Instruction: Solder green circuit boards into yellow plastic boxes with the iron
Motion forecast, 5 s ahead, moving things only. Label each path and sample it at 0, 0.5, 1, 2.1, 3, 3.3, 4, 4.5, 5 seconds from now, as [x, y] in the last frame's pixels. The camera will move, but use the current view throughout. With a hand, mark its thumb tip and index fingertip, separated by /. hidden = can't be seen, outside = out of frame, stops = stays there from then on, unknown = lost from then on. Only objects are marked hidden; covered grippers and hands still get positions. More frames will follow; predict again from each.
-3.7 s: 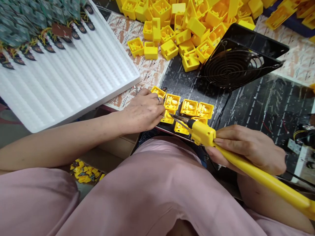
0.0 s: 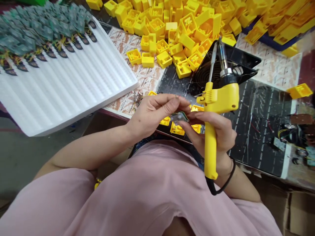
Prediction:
yellow soldering iron: [213, 118] [216, 136] hidden [208, 145] hidden hidden [216, 126] [238, 127] [254, 137]
green circuit board with wired parts: [179, 117] [91, 78] [105, 90] [105, 90] [84, 78] [148, 96] [197, 121] [188, 127] hidden
left hand: [188, 96]/[190, 106] [140, 96]/[138, 93] [155, 110]/[153, 114] [158, 111]/[153, 116] [97, 77]/[97, 82] [148, 92]/[145, 92] [215, 116]/[196, 118] [184, 109]/[182, 110] [203, 129]/[199, 131]
right hand: [179, 125]/[195, 114] [190, 139]/[195, 122] unknown

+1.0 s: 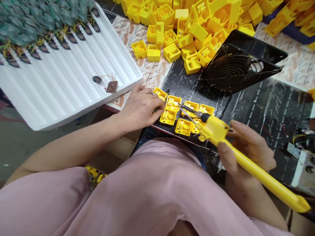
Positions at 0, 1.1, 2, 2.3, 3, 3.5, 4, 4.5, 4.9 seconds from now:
yellow soldering iron: hidden [217, 150] hidden hidden [229, 130] [255, 133] [273, 146] [296, 162] [258, 148]
green circuit board with wired parts: [109, 85] [109, 85] [87, 73] [155, 96] [207, 123] [196, 129] hidden hidden hidden
left hand: [160, 108]/[158, 112] [163, 109]/[158, 114] [100, 72]/[101, 76] [156, 92]/[151, 90] [232, 121]/[206, 120] [191, 108]/[189, 110] [211, 131]/[206, 133] [180, 102]/[179, 102] [179, 107]/[176, 108]

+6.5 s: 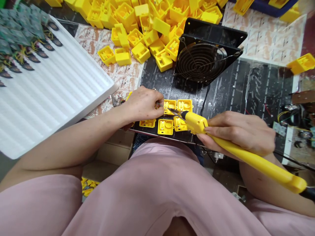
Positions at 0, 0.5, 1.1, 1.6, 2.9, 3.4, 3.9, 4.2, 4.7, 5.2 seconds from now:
yellow soldering iron: [221, 141] [229, 137] [222, 140] [216, 139] hidden hidden [214, 131] [226, 133] [225, 146] [223, 158]
green circuit board with wired parts: hidden hidden hidden hidden hidden hidden [132, 99] [181, 121] hidden hidden
left hand: [158, 108]/[158, 108] [158, 107]/[157, 109] [160, 109]/[158, 108] [159, 101]/[158, 104] [162, 106]/[161, 109] [18, 33]/[22, 31] [141, 85]/[138, 93] [182, 115]/[185, 114] [172, 125]/[171, 126] [155, 121]/[154, 123]
right hand: [196, 134]/[205, 136] [204, 129]/[206, 133] [199, 130]/[210, 124] [196, 129]/[204, 132] unknown

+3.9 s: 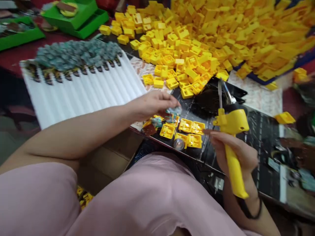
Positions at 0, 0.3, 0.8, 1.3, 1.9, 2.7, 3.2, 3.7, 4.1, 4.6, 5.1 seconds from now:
yellow soldering iron: [231, 144] [239, 148] [236, 160] [235, 171] [233, 184] [229, 185] [233, 186] [237, 182] [243, 178] [239, 171] [236, 177]
green circuit board with wired parts: [174, 111] [206, 135] hidden hidden hidden hidden hidden hidden hidden hidden hidden
left hand: [186, 105]/[178, 109] [211, 129]/[206, 131] [196, 137]/[192, 138] [175, 133]/[172, 135] [178, 138]/[172, 140] [178, 139]/[173, 141] [179, 139]/[172, 141] [180, 138]/[172, 140] [183, 137]/[174, 140] [178, 133]/[173, 138] [177, 134]/[173, 136]
right hand: [208, 139]/[208, 137] [208, 140]/[221, 140] [210, 155]/[214, 149] unknown

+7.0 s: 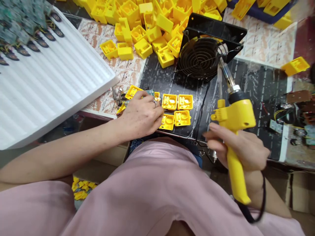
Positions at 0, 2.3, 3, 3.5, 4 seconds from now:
yellow soldering iron: [234, 138] [224, 130] [215, 102] [240, 125] [243, 139]
green circuit board with wired parts: hidden [187, 114] [149, 116] hidden hidden
left hand: [162, 114]/[155, 117] [181, 111]/[184, 106] [162, 94]/[164, 97] [176, 98]/[173, 105] [178, 98]/[173, 104]
right hand: [204, 141]/[209, 125] [193, 124]/[182, 119] [198, 110]/[189, 105] [201, 119]/[205, 113] [225, 132]/[240, 117]

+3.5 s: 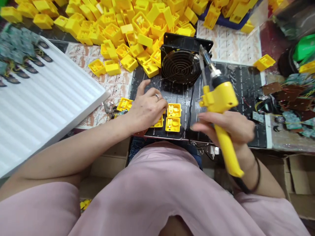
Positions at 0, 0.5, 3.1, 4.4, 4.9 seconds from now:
yellow soldering iron: [220, 121] [227, 133] [227, 133] [221, 135] [224, 133]
left hand: [165, 104]/[164, 110] [167, 103]/[164, 110] [169, 104]/[165, 108] [170, 112]/[167, 112] [171, 112]/[166, 112]
right hand: [187, 121]/[189, 115] [211, 129]/[220, 114] [205, 128]/[210, 126] [201, 135]/[208, 132] [210, 134]/[212, 134]

